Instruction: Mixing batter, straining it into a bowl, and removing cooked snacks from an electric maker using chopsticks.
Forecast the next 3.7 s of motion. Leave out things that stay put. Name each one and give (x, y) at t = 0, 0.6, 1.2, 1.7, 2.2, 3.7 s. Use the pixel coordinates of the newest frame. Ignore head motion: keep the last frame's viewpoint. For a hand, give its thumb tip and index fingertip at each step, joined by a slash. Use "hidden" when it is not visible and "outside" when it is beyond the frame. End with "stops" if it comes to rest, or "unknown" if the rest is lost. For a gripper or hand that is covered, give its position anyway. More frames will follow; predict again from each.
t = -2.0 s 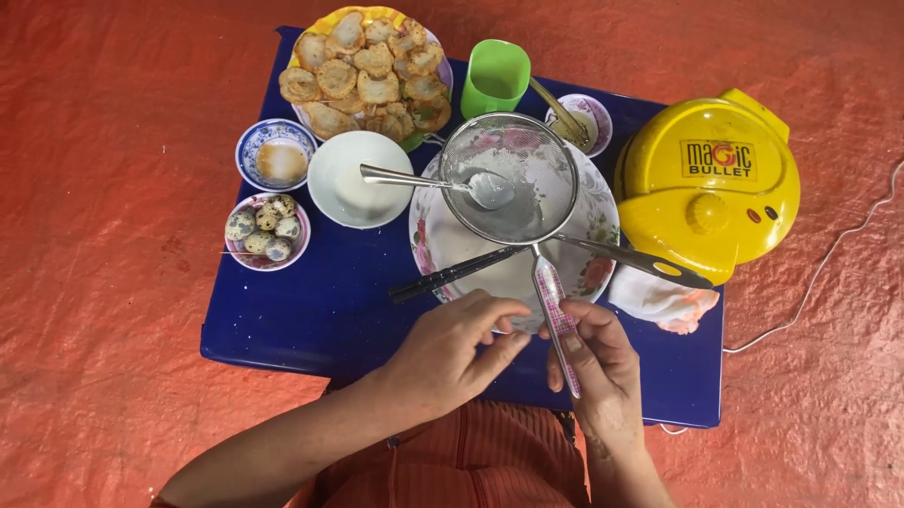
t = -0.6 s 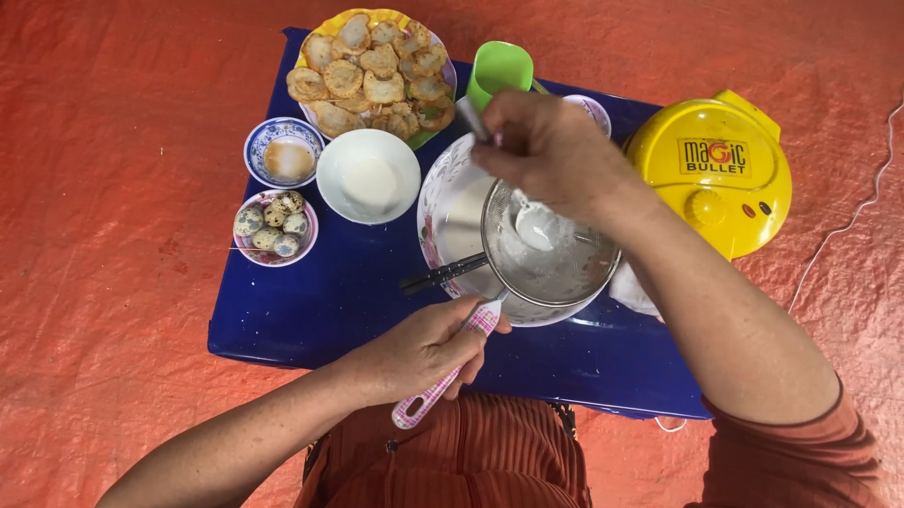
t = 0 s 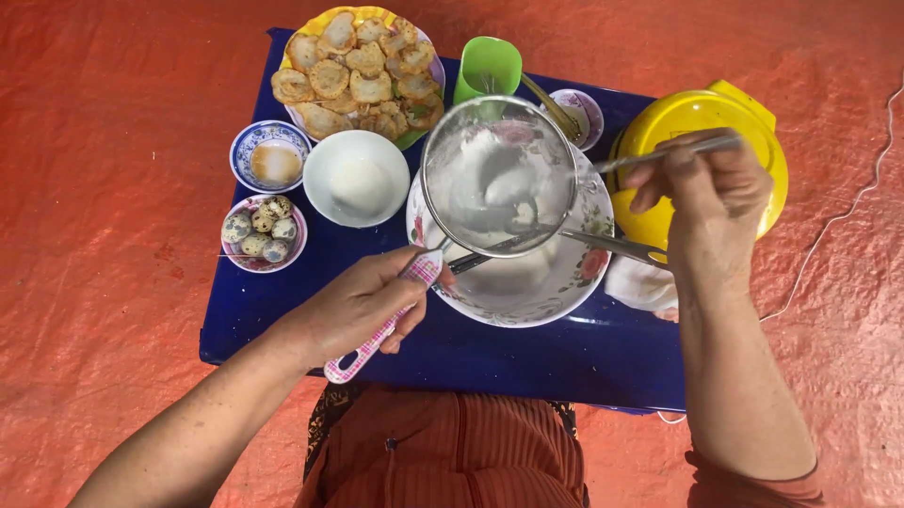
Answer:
metal strainer with pink checked handle: (494, 183) (502, 186) (500, 183) (488, 177) (333, 157) (346, 180)
metal spoon: (600, 168) (607, 146) (586, 186) (582, 180) (503, 112) (399, 138)
left hand: (428, 269)/(452, 291) (422, 266)/(447, 290) (418, 264)/(442, 288) (408, 264)/(429, 283) (272, 258)/(306, 251) (251, 302)/(259, 271)
right hand: (675, 146)/(661, 162) (689, 152)/(669, 146) (661, 177)/(654, 154) (653, 183)/(648, 163) (583, 101)/(565, 117) (784, 231)/(786, 208)

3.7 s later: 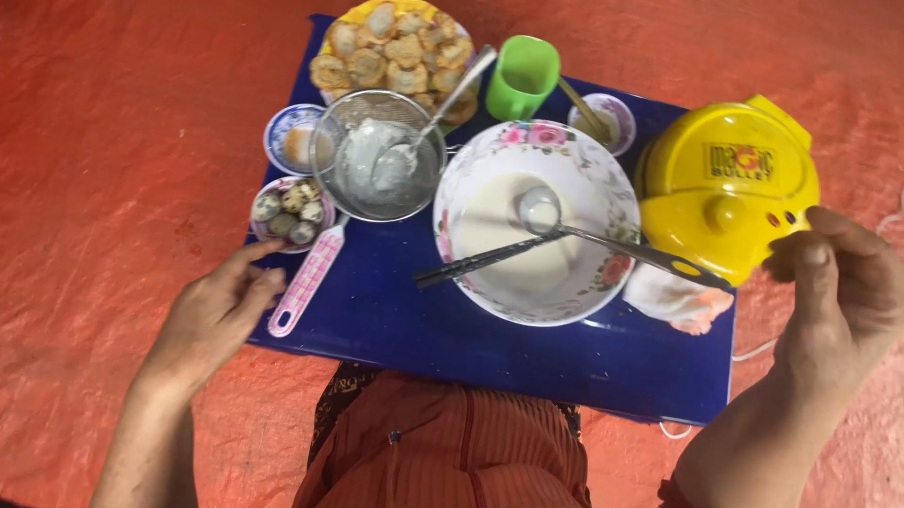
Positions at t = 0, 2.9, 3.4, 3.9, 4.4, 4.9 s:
large floral batter bowl: (537, 223) (537, 223) (537, 223) (536, 224) (525, 231) (490, 281)
left hand: (277, 276)/(284, 247) (502, 333)/(519, 315) (497, 332)/(519, 316) (460, 342)/(472, 337) (458, 278)/(432, 241) (418, 316)/(422, 313)

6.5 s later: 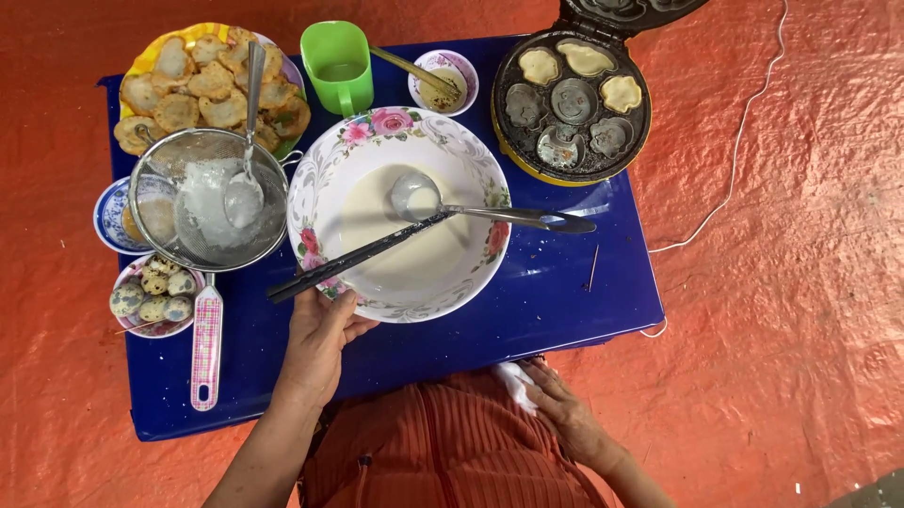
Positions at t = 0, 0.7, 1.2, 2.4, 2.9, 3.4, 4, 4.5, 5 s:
wooden toothpick: (593, 267) (593, 267) (593, 267) hidden (665, 81) (646, 73) (639, 77) (634, 78) (635, 90)
left hand: (350, 293)/(337, 260) (354, 297)/(332, 255) (349, 301)/(331, 259) (339, 351)/(350, 335) (351, 342)/(362, 330) stops
right hand: (528, 404)/(511, 369) (534, 388)/(537, 369) (618, 324)/(608, 301) (590, 273)/(595, 272) (678, 65)/(684, 53) (659, 61)/(667, 64) (648, 68)/(662, 73) (640, 76)/(653, 78) (647, 84)/(647, 83)

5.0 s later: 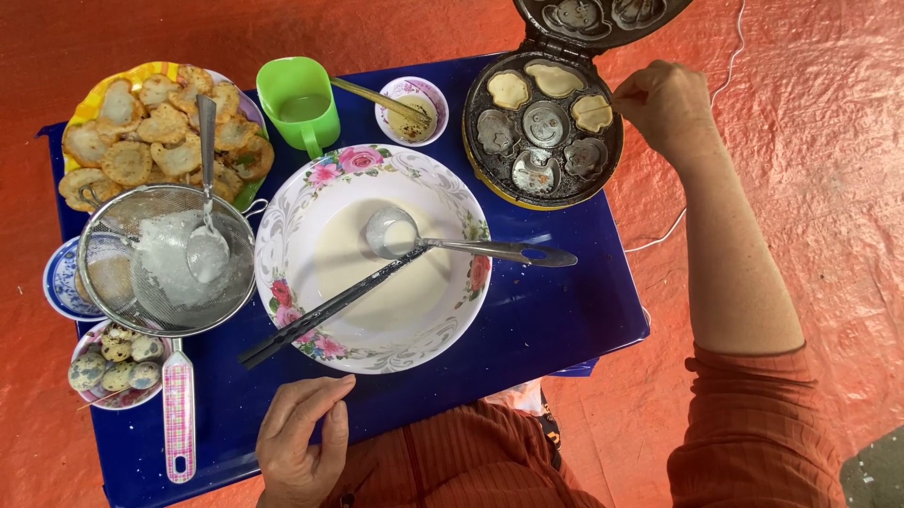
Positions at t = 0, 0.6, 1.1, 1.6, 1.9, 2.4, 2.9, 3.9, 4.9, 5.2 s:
wooden toothpick: (606, 104) (604, 100) (598, 63) outside (254, 14) (176, 38) (178, 60) (210, 64) hidden hidden
round golden molded cake: (592, 113) (586, 107) (574, 72) (292, 26) (230, 42) (163, 60) (175, 81) stops
left hand: (340, 401)/(348, 382) (335, 401)/(343, 380) (335, 403)/(348, 385) (333, 419)/(344, 397) (334, 425)/(344, 405) (331, 426)/(341, 408) (336, 425)/(343, 408) (339, 421)/(347, 400) stops
right hand: (617, 99)/(617, 97) (615, 100)/(619, 95) (615, 65)/(617, 57) outside unknown

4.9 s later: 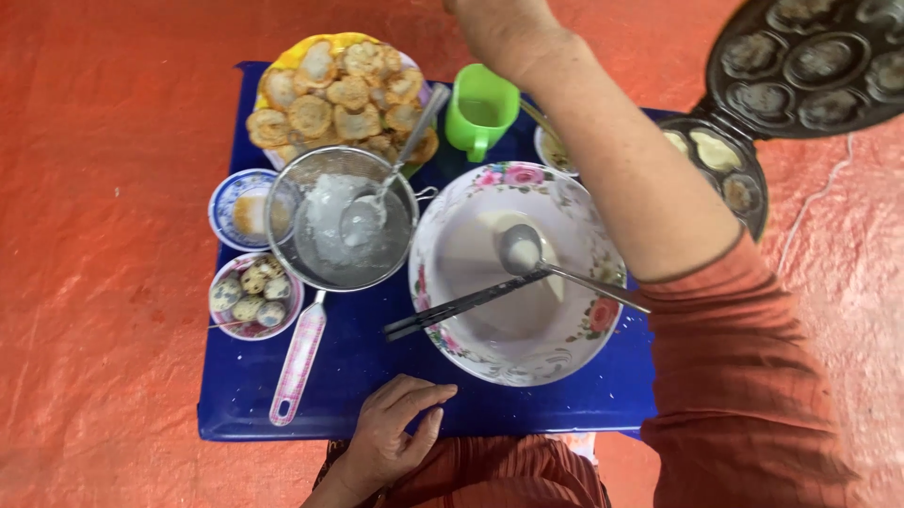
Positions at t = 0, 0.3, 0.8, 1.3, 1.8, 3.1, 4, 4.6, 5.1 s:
wooden toothpick: hidden hidden (764, 137) hidden hidden (735, 144) (757, 150) (756, 154) (744, 131)

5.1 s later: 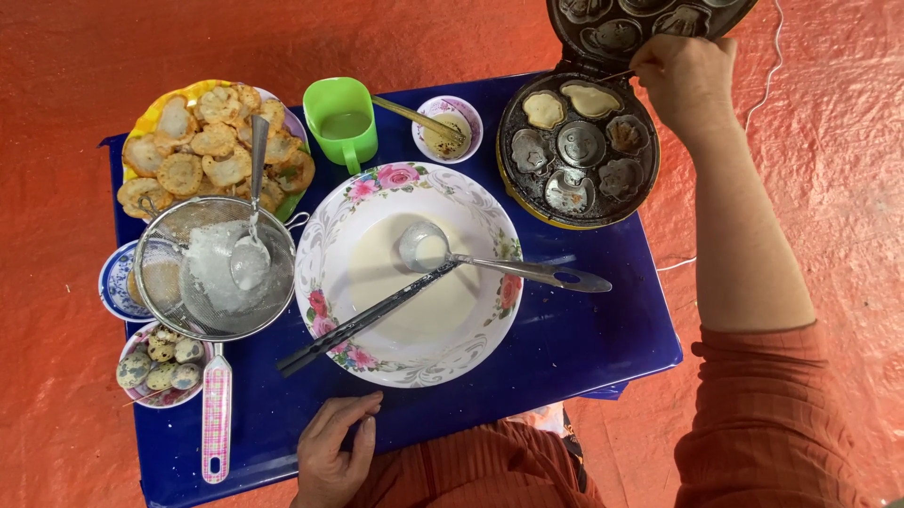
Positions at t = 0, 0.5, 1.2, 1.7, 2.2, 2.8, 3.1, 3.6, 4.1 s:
wooden toothpick: (617, 75) (597, 83) (595, 65) (616, 111) (614, 111) hidden hidden hidden (626, 110)
right hand: (647, 61)/(636, 65) (625, 61)/(608, 75) (626, 45)/(612, 57) (649, 94)/(632, 103) (642, 100)/(627, 107) (628, 113)/(626, 121) (638, 100)/(631, 108) (641, 89)/(633, 96) (654, 106)/(641, 107)

